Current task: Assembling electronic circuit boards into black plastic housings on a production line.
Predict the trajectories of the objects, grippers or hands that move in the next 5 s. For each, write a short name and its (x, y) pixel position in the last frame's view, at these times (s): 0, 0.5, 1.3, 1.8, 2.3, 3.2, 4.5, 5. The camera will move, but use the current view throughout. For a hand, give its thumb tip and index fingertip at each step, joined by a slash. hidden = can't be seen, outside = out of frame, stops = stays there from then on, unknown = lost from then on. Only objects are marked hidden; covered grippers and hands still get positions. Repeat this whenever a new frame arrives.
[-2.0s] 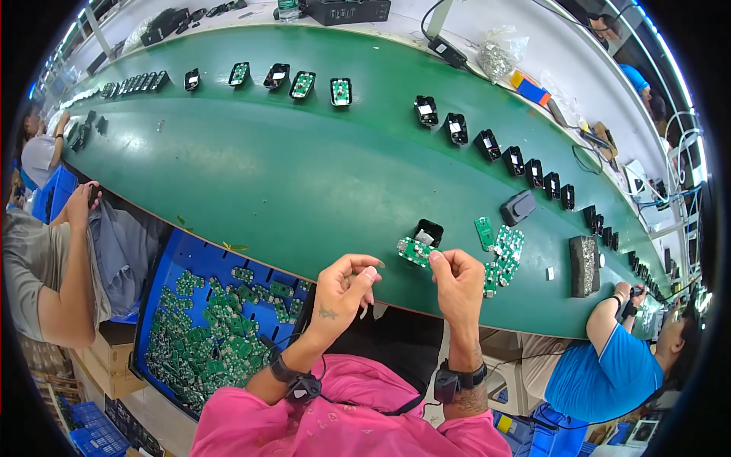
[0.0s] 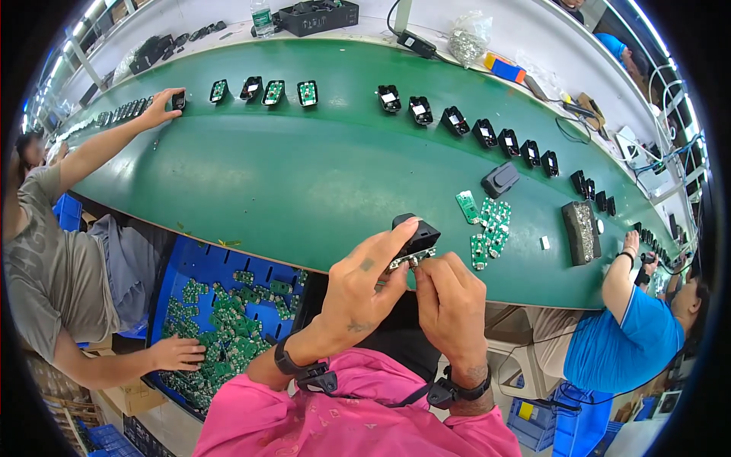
black plastic housing: (418, 233) (422, 241) (424, 240) (422, 242) (406, 243) (430, 282) (443, 280) (448, 282)
green circuit board: (412, 258) (418, 263) (422, 266) (418, 268) (403, 264) (429, 307) (442, 283) (446, 285)
left hand: (403, 265)/(412, 217) (403, 269)/(427, 232) (404, 271)/(428, 230) (402, 275)/(425, 233) (398, 264)/(394, 222) (421, 306)/(427, 263) (434, 285)/(435, 256) (437, 282)/(441, 261)
right hand: (418, 273)/(423, 273) (426, 275)/(426, 272) (430, 277)/(430, 273) (425, 273)/(426, 272) (428, 267)/(433, 266) (443, 298)/(438, 303) (451, 284)/(454, 260) (456, 282)/(457, 258)

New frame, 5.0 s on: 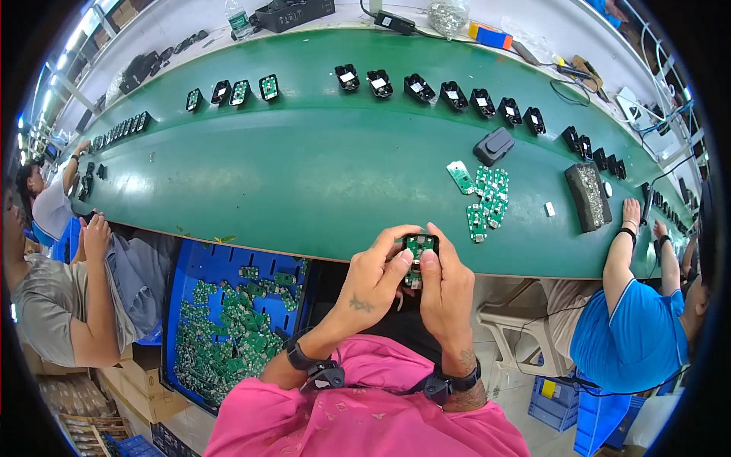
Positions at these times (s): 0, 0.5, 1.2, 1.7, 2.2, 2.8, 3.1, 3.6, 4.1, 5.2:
black plastic housing: (420, 254) (404, 233) (407, 252) (411, 246) (426, 253) (426, 253) (439, 258) stops
green circuit board: (419, 257) (408, 242) (417, 277) (415, 273) (414, 281) (431, 271) (429, 273) (431, 265) (432, 273) (434, 273)
left hand: (407, 254)/(413, 233) (401, 251)/(393, 212) (401, 272)/(403, 224) (392, 271)/(397, 217) (400, 278)/(409, 233) (410, 271)/(413, 236) (412, 271)/(419, 244) (414, 260)/(417, 233) (415, 271)/(414, 223) (417, 281)/(428, 235)
right hand: (427, 253)/(430, 228) (411, 274)/(428, 251) (428, 289)/(429, 291) (420, 283)/(420, 285) (421, 290)/(420, 288) (439, 284)/(438, 283) (437, 287)/(434, 287) (433, 279)/(432, 282) (441, 277)/(442, 284) (443, 277)/(441, 285)

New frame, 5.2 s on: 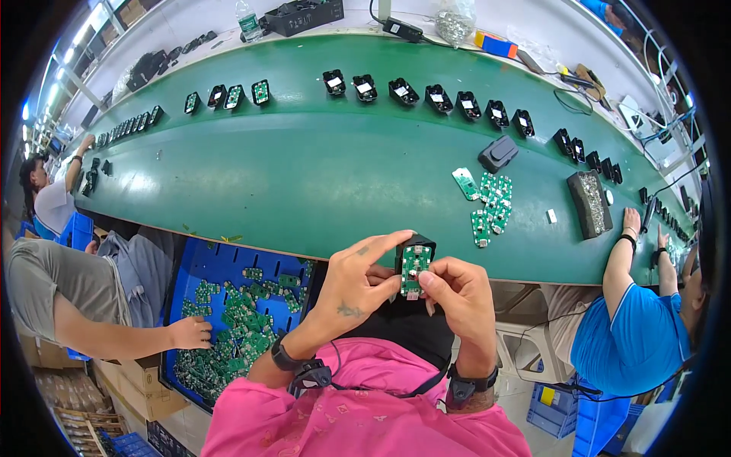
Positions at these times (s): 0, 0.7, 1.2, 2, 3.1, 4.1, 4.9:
black plastic housing: (415, 254) (420, 252) (417, 248) (425, 246) (435, 248) (413, 217) hidden
green circuit board: (415, 270) (414, 284) (419, 264) (424, 250) (435, 250) (413, 218) hidden
left hand: (398, 277)/(408, 233) (397, 272)/(411, 231) (399, 268)/(405, 228) (410, 257)/(415, 222) (418, 247)/(423, 226) (420, 248)/(407, 191) (315, 94)/(300, 65)
right hand: (423, 274)/(422, 281) (419, 290)/(413, 284) (424, 271)/(428, 272) (434, 254)/(439, 250) (441, 247)/(442, 223) (433, 223)/(425, 203) (400, 231)/(407, 223)

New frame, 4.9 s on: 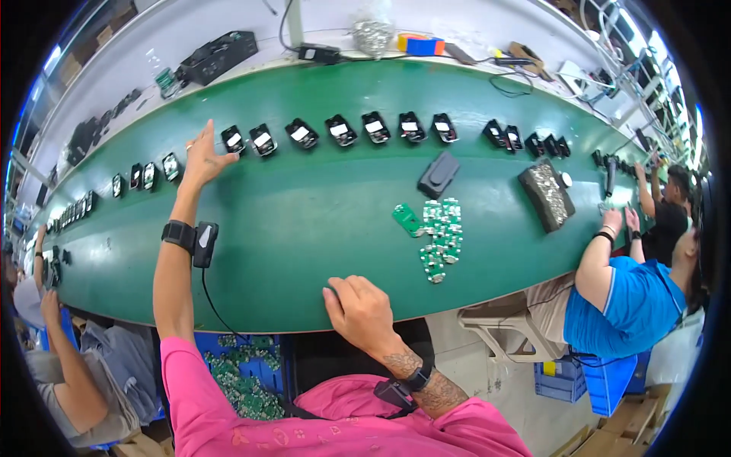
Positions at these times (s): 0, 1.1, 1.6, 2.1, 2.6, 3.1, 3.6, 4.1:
black plastic housing: (233, 141) (233, 141) (233, 141) (233, 141) (233, 141) (233, 141) (358, 246) (356, 246)
green circuit board: (432, 264) (360, 309) (328, 294) (331, 267) (331, 267) (350, 252) (347, 260) (345, 282)
left hand: (223, 154)/(201, 127) (341, 326)/(337, 304) (305, 326)/(309, 306) (310, 332)/(316, 318) (317, 331)/(322, 318) (316, 305)/(311, 284) (344, 271)/(341, 244) (343, 289)/(325, 251)
right hand: (328, 293)/(333, 284) (382, 313)/(387, 309) (342, 293)/(351, 289) (342, 263)/(352, 265) (342, 262)/(352, 264) (364, 248)/(374, 251) (363, 257)/(369, 257) (359, 290)/(360, 285)

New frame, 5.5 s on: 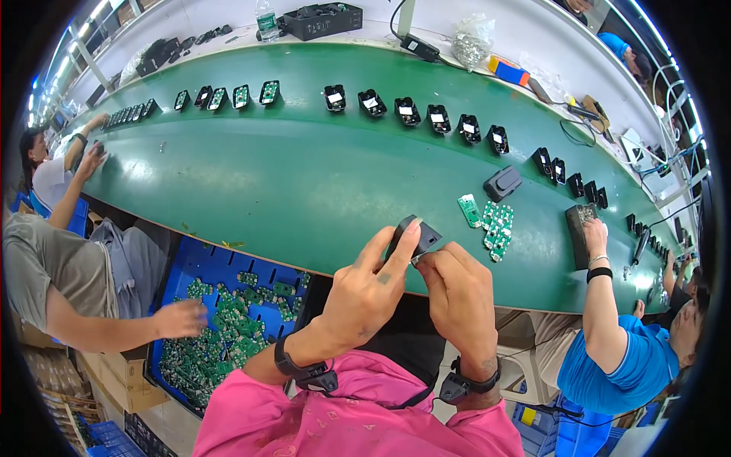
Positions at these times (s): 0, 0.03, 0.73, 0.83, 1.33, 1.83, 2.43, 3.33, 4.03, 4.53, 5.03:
black plastic housing: (417, 238) (417, 238) (410, 255) (411, 258) (420, 259) (436, 272) (439, 262) (434, 261) (447, 260) (448, 260) (442, 263)
green circuit board: (420, 258) (421, 259) (407, 268) (409, 272) (415, 279) (435, 291) (435, 281) (432, 267) (447, 270) (444, 272) (439, 269)
left hand: (396, 268)/(414, 224) (398, 270)/(416, 226) (403, 282)/(396, 236) (404, 289)/(400, 238) (417, 284)/(409, 236) (425, 288)/(430, 249) (416, 276)/(428, 236) (414, 269)/(417, 238) (421, 277)/(435, 236) (425, 274)/(432, 238) (425, 265)/(425, 238)
right hand: (425, 266)/(425, 263) (426, 267)/(426, 264) (424, 267)/(429, 271) (425, 273)/(434, 275) (438, 277)/(432, 287) (447, 281)/(440, 288) (442, 274)/(439, 281) (436, 268)/(441, 252) (449, 283)/(451, 292) (445, 281)/(445, 292) (439, 283)/(445, 292)

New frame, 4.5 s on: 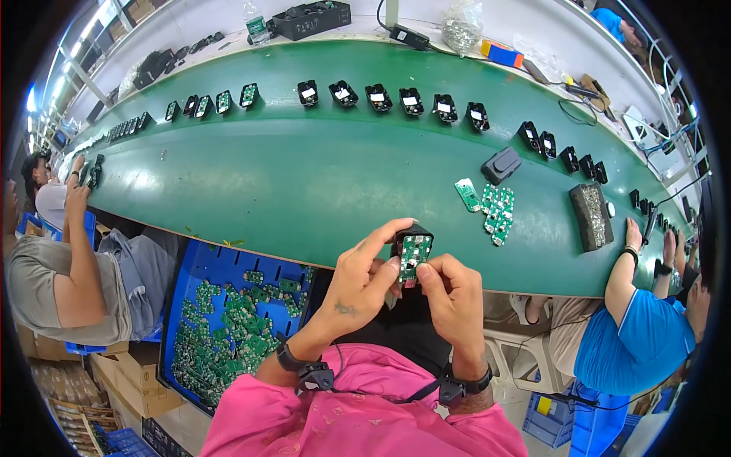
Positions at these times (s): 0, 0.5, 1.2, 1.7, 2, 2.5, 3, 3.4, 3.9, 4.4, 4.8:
black plastic housing: (412, 243) (410, 247) (408, 246) (411, 248) (422, 251) (414, 233) (320, 140) (280, 95) stops
green circuit board: (413, 257) (410, 254) (407, 250) (410, 248) (422, 254) (414, 233) (320, 139) (280, 94) stops
black plastic housing: (307, 94) (307, 94) (307, 94) (307, 94) (307, 94) (307, 94) (307, 94) (307, 94) (356, 139) (390, 184) (390, 184)
green circuit board: (467, 194) (467, 194) (467, 194) (467, 194) (467, 194) (467, 194) (467, 194) (467, 194) (478, 193) (400, 253) (389, 205)
left hand: (398, 261)/(404, 223) (398, 251)/(400, 223) (396, 249)/(398, 221) (402, 244)/(409, 223) (407, 259)/(415, 233) (400, 224)/(409, 219) (330, 156)/(315, 126) (291, 112)/(276, 79) (356, 168)/(354, 125) (408, 283)/(406, 247) (353, 238)/(362, 229)
right hand: (421, 266)/(423, 278) (416, 269)/(425, 278) (418, 255)/(427, 261) (424, 254)/(428, 234) (428, 249)/(430, 227) (426, 227)/(413, 218) (379, 230)/(388, 204) (379, 228)/(390, 214) (480, 199)/(490, 194) (405, 263)/(410, 258) (409, 202)/(418, 214)

